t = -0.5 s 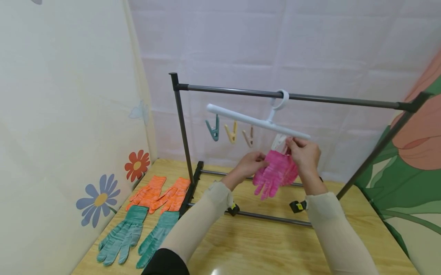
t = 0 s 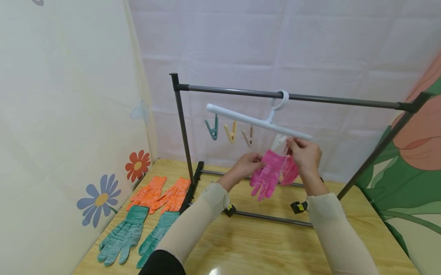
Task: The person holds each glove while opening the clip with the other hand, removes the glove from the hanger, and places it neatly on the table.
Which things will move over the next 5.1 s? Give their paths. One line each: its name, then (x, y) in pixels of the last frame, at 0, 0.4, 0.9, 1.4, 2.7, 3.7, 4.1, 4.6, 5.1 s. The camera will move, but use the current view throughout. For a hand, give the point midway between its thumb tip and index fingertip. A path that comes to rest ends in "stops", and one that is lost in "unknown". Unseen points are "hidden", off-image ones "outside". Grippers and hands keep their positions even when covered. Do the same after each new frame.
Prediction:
pink knit glove: (267, 175) (265, 176) (262, 177) (257, 178) (242, 185) (233, 190) (227, 194) (221, 200) (214, 204)
left hand: (271, 164) (268, 165) (265, 166) (260, 167) (246, 173) (234, 180) (229, 183) (223, 186) (216, 192)
right hand: (294, 138) (296, 138) (298, 140) (300, 140) (302, 142) stops

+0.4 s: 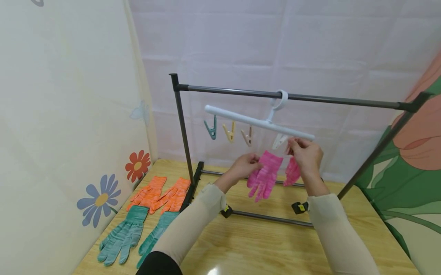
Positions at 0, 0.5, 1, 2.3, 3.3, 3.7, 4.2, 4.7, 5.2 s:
pink knit glove: (265, 176) (261, 177) (257, 179) (242, 185) (232, 190) (226, 194) (220, 200) (214, 204) (208, 212)
left hand: (268, 165) (264, 166) (260, 167) (245, 173) (234, 180) (228, 183) (222, 186) (216, 192) (210, 200)
right hand: (296, 138) (298, 140) (299, 140) (302, 143) stops

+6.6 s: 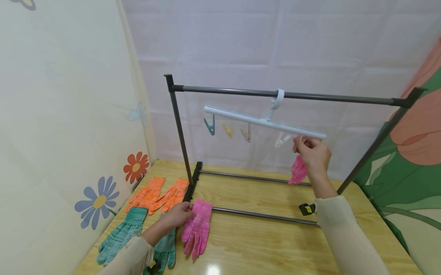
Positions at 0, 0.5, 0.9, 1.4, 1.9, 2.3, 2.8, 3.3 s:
left hand: (198, 214) (197, 220) (193, 223) (192, 224) (192, 223) (192, 223) (195, 216) (201, 210)

